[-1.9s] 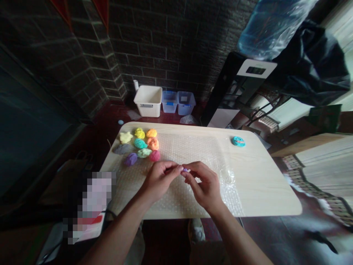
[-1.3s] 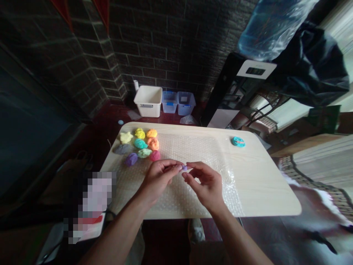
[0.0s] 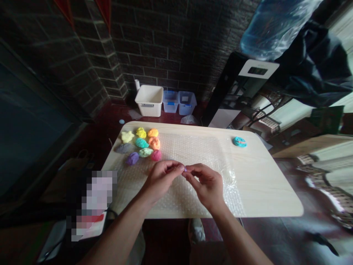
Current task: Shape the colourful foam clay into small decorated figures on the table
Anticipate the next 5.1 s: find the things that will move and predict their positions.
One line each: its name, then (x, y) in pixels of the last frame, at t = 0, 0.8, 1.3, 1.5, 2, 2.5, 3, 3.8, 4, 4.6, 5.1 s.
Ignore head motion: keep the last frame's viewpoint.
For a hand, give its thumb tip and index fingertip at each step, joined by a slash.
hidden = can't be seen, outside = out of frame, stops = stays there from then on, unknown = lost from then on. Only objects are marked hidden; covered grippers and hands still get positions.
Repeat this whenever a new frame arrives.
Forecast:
left hand: (186, 166)/(185, 172) (184, 165)/(182, 174) (187, 167)/(187, 171) (185, 166)/(185, 172) (186, 168)/(180, 181) (184, 166)/(182, 174) (189, 170)/(187, 177) (188, 168)/(184, 181) (191, 171)/(191, 179) unknown
right hand: (184, 174)/(184, 172) (185, 174)/(180, 166) (188, 172)/(181, 165) (185, 175)/(180, 163) (184, 174)/(186, 174) (183, 175)/(180, 170) (186, 173)/(181, 170) (185, 173)/(182, 171) (183, 175)/(183, 172) (201, 161)/(192, 174) (120, 192)/(116, 189)

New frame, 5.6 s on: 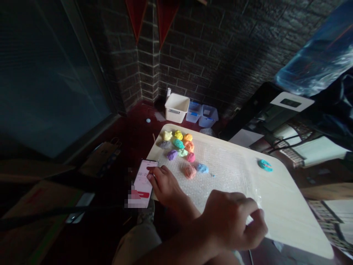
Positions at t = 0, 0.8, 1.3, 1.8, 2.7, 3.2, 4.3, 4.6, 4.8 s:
left hand: (259, 216)/(253, 221) (262, 211)/(255, 218) (239, 176)/(237, 186) (231, 170)/(228, 175) (236, 172)/(231, 172) (234, 169)/(233, 169) (232, 170)/(230, 174) (234, 173)/(229, 171) (236, 174)/(232, 172)
right hand: (148, 176)/(146, 175) (188, 165)/(182, 167) (240, 176)/(238, 176) (236, 173)/(232, 169) (236, 175)/(234, 169) (237, 176)/(235, 168) (232, 176)/(229, 172) (232, 177)/(231, 173) (233, 177)/(232, 172)

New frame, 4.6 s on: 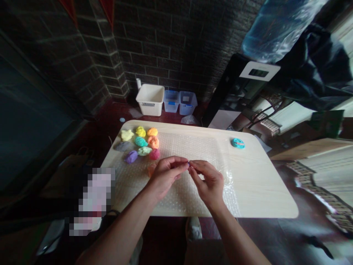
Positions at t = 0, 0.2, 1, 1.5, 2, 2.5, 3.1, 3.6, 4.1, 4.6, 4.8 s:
left hand: (191, 165)/(189, 162) (191, 165)/(191, 163) (191, 163)/(191, 168) (191, 163)/(190, 170) (190, 164)/(190, 170) (191, 165)/(191, 166) (190, 163)/(189, 167) (192, 165)/(190, 166) (190, 162)/(190, 168) stops

